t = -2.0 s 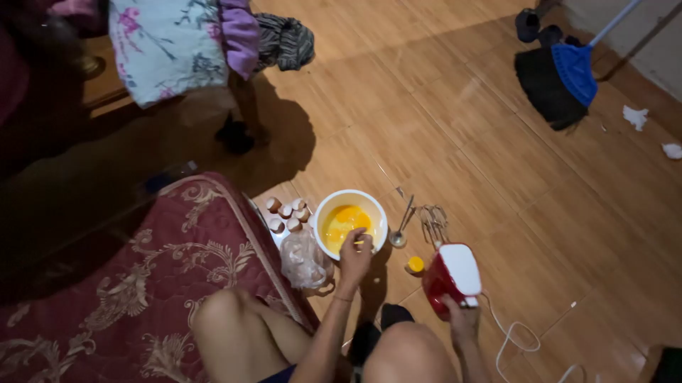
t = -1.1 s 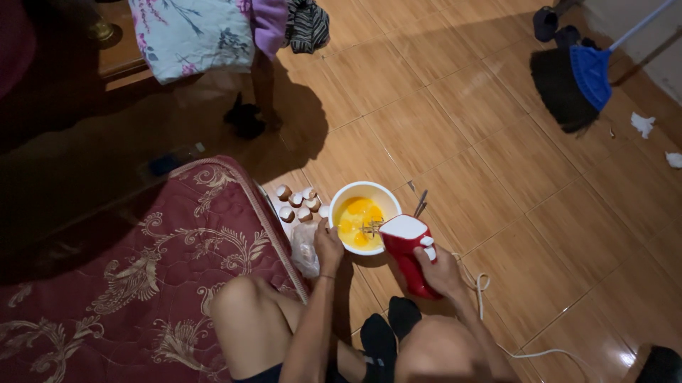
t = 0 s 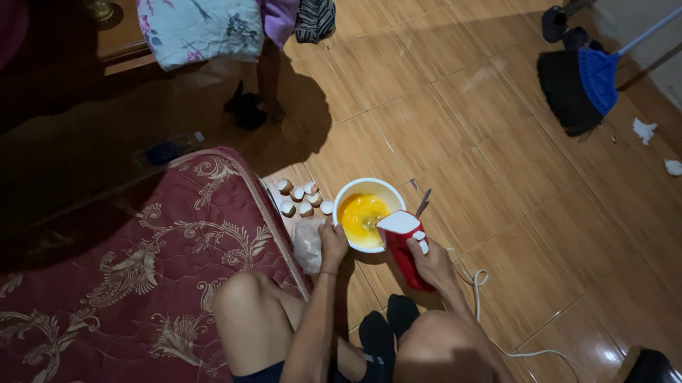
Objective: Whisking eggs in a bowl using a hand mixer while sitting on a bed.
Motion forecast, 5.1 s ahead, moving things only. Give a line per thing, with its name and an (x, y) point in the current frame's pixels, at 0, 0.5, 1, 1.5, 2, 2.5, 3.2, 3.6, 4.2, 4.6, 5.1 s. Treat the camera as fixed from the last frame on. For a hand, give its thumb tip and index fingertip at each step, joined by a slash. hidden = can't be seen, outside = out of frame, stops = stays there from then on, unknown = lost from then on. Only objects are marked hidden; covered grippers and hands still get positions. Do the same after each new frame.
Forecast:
red and white hand mixer: (406, 247) (405, 244) (406, 239) (413, 245) (411, 231) (398, 219) (382, 230) (388, 244) (410, 244) (412, 233) (412, 222)
right hand: (410, 239)/(413, 242) (409, 236)/(412, 244) (408, 230)/(412, 235) (415, 232)/(420, 236) (411, 217)/(418, 214) (396, 206)/(402, 209) (381, 222)/(387, 223) (387, 232)/(390, 232) (405, 226)/(413, 232) (410, 217)/(419, 219) (410, 205)/(418, 206)

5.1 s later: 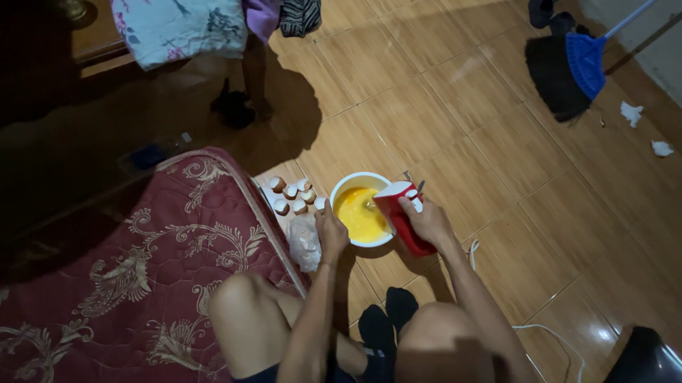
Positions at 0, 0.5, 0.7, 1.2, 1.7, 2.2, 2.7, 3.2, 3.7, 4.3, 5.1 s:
red and white hand mixer: (405, 215) (396, 215) (391, 217) (388, 227) (402, 238) (392, 219) (383, 211) (389, 232) (405, 233) (388, 208) (374, 217)
right hand: (402, 198)/(411, 199) (397, 202)/(400, 206) (392, 204)/(394, 206) (387, 217)/(391, 218) (396, 221)/(403, 229) (386, 202)/(393, 208) (381, 195)/(383, 201) (388, 217)/(394, 223) (400, 217)/(407, 223) (381, 188)/(389, 200) (367, 202)/(377, 208)

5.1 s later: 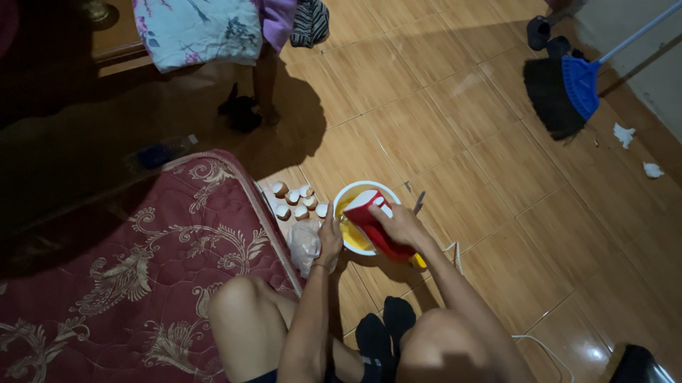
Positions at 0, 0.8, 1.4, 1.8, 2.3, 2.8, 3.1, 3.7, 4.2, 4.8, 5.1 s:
red and white hand mixer: (377, 222) (381, 216) (406, 228) (413, 248) (413, 266) (407, 271) (406, 271) (395, 266) (390, 257) (402, 270) (399, 268)
left hand: (336, 217)/(330, 199) (335, 218)/(330, 201) (337, 220)/(332, 211) (339, 223)/(332, 215) (343, 224)/(337, 212) (342, 227)/(337, 213) (342, 228)/(337, 212) (343, 227)/(340, 203) stops
right hand: (371, 207)/(380, 214) (379, 201)/(384, 204) (406, 214)/(410, 209) (417, 237)/(422, 238) (420, 266)/(423, 262) (412, 278)/(418, 266) (411, 278)/(417, 267) (401, 279)/(408, 266) (396, 269)/(402, 257) (409, 280)/(416, 267) (406, 278)/(412, 264)

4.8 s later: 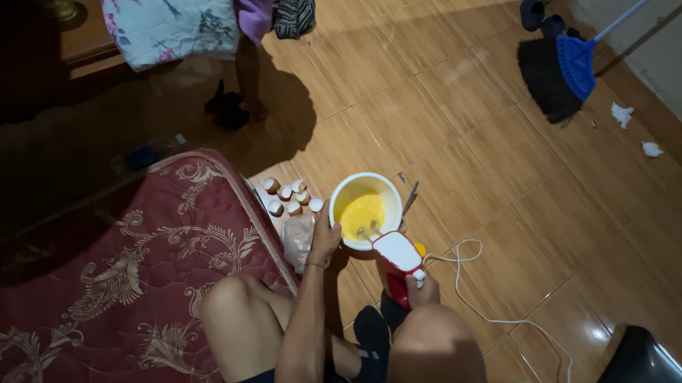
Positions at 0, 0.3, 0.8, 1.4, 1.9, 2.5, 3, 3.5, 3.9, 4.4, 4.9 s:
red and white hand mixer: (400, 264) (396, 263) (401, 261) (399, 261) (398, 261) (401, 257) (402, 242) (388, 225) (375, 228) (390, 244) (405, 237)
right hand: (406, 273)/(413, 261) (403, 272)/(409, 257) (411, 273)/(416, 256) (408, 271)/(413, 256) (402, 276)/(412, 258) (400, 265)/(411, 255) (398, 241)/(412, 235) (380, 219)/(391, 207) (369, 224)/(385, 215) (380, 239)/(395, 227) (397, 222)/(411, 209)

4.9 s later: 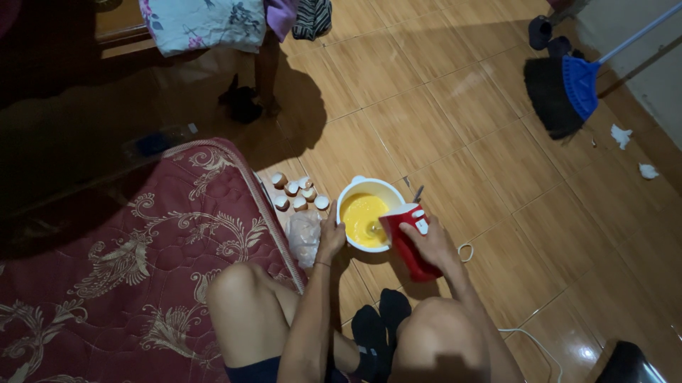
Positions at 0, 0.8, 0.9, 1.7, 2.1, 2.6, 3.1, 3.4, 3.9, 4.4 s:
red and white hand mixer: (409, 239) (411, 228) (411, 227) (406, 217) (397, 213) (387, 209) (386, 205) (387, 223) (393, 234) (400, 244)
right hand: (402, 224)/(416, 212) (405, 211)/(424, 213) (404, 212)/(423, 214) (400, 203)/(419, 198) (389, 201)/(410, 195) (376, 202)/(397, 192) (375, 196)/(392, 190) (387, 216)/(403, 211) (394, 230)/(406, 228) (399, 239)/(414, 236)

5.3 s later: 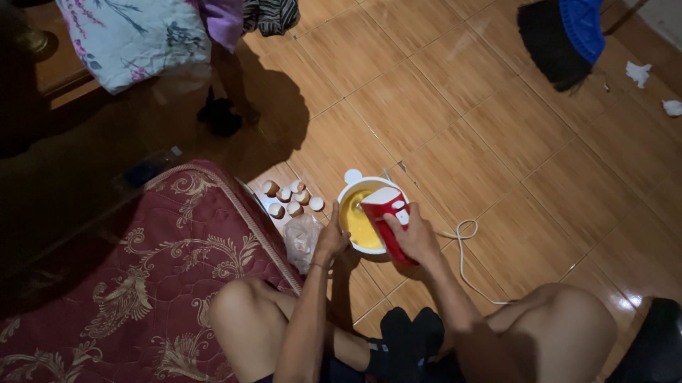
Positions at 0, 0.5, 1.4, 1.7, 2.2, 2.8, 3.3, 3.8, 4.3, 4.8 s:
red and white hand mixer: (390, 222) (375, 238) (386, 247) (393, 248) (400, 246) (403, 249) (407, 249) (407, 250) (405, 249) (398, 237)
right hand: (388, 216)/(405, 211) (370, 239)/(390, 227) (382, 245)/(400, 235) (388, 243)/(406, 234) (394, 239)/(413, 232) (396, 239)/(416, 233) (401, 237)/(422, 231) (400, 239)/(420, 234) (398, 238)/(419, 234) (391, 226)/(411, 219)

